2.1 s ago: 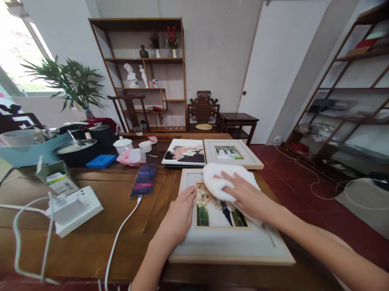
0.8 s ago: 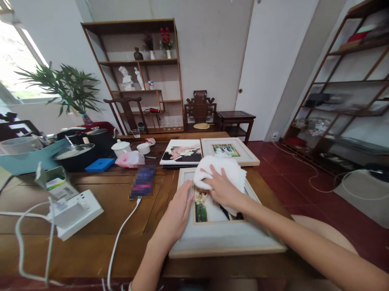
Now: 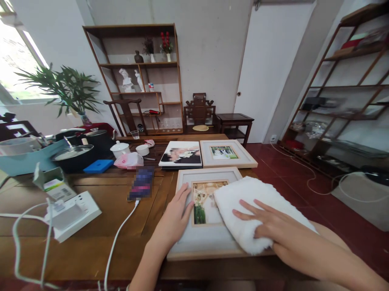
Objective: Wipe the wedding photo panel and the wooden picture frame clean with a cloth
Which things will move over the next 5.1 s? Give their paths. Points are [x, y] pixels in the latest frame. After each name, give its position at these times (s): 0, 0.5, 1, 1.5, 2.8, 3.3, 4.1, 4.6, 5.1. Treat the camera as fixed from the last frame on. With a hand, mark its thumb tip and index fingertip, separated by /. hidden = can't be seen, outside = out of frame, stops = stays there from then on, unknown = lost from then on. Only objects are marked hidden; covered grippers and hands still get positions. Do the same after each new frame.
white cloth: [258, 212] [219, 149] [220, 172] [251, 195] hidden [236, 168] [246, 229] [234, 172] [240, 226]
right hand: [281, 244]/[254, 247] [225, 170]/[214, 163] [228, 184]/[217, 187] [259, 216]/[238, 218] unknown

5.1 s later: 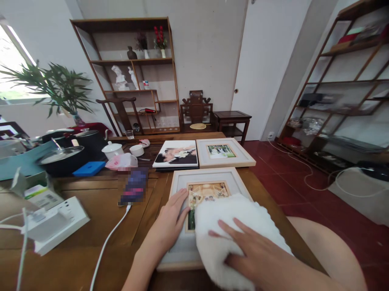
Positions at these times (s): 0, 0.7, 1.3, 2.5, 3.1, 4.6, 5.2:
white cloth: [237, 233] [240, 209] [229, 171] [226, 178] [228, 195] [201, 190] [252, 218]
left hand: [188, 207]/[191, 192] [188, 207]/[190, 193] [187, 208]/[191, 193] [188, 208]/[191, 193] [188, 208]/[191, 193] [183, 201]/[178, 180] [186, 206]/[186, 189]
right hand: [247, 270]/[216, 259] [244, 241]/[218, 232] [229, 186]/[214, 176] [226, 202]/[209, 195] [228, 219]/[206, 206] [197, 215]/[181, 207] [279, 260]/[246, 257]

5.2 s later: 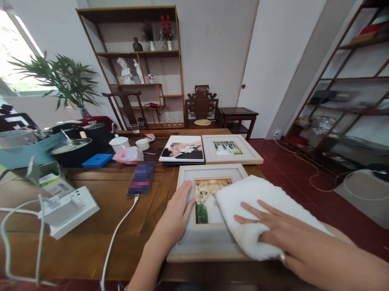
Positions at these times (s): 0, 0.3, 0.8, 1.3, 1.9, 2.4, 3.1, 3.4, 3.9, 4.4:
white cloth: [261, 214] [275, 193] [199, 167] [241, 167] [238, 167] [266, 220] [256, 193] [265, 230] [237, 165] hidden
right hand: [290, 256]/[254, 251] [270, 192]/[271, 192] [203, 175]/[194, 177] [251, 179]/[239, 185] [249, 184]/[231, 176] [287, 259]/[247, 236] [263, 221]/[238, 207] [291, 271]/[252, 259] [243, 184]/[225, 174] unknown

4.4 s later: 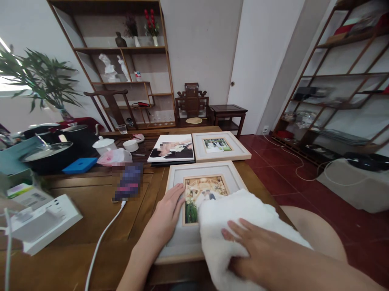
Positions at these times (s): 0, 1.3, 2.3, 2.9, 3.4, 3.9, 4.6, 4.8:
white cloth: hidden [225, 204] hidden [210, 162] [228, 218] [221, 166] [220, 225] [217, 181]

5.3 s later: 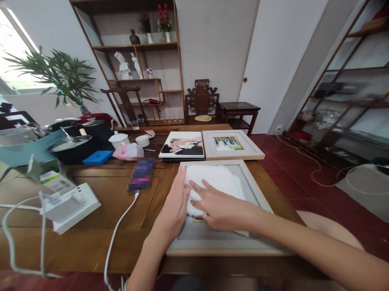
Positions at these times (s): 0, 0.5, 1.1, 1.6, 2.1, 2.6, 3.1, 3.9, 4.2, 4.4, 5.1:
white cloth: [214, 188] [208, 177] [201, 166] [245, 163] [246, 167] [247, 171] [250, 184] [242, 210] [229, 205] [228, 173] [235, 217]
left hand: [187, 189]/[185, 169] [193, 195]/[197, 183] [194, 197]/[202, 186] [194, 197]/[199, 188] [194, 197]/[199, 189] [194, 197]/[199, 189] [194, 197]/[199, 188] [194, 197]/[199, 188] [192, 198]/[199, 186] [194, 198]/[197, 183] [184, 190]/[184, 172]

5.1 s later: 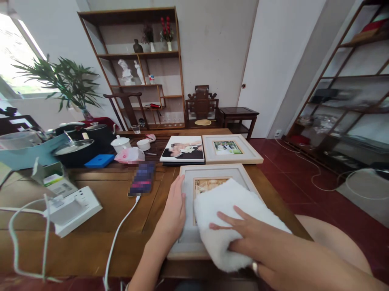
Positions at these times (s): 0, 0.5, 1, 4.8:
white cloth: [234, 220] [248, 171] [251, 238] [273, 214]
left hand: [185, 193]/[185, 176] [193, 202]/[199, 189] [193, 199]/[198, 188] [220, 155]/[223, 158]
right hand: [263, 262]/[224, 261] [250, 190]/[230, 179] [260, 289]/outside unknown

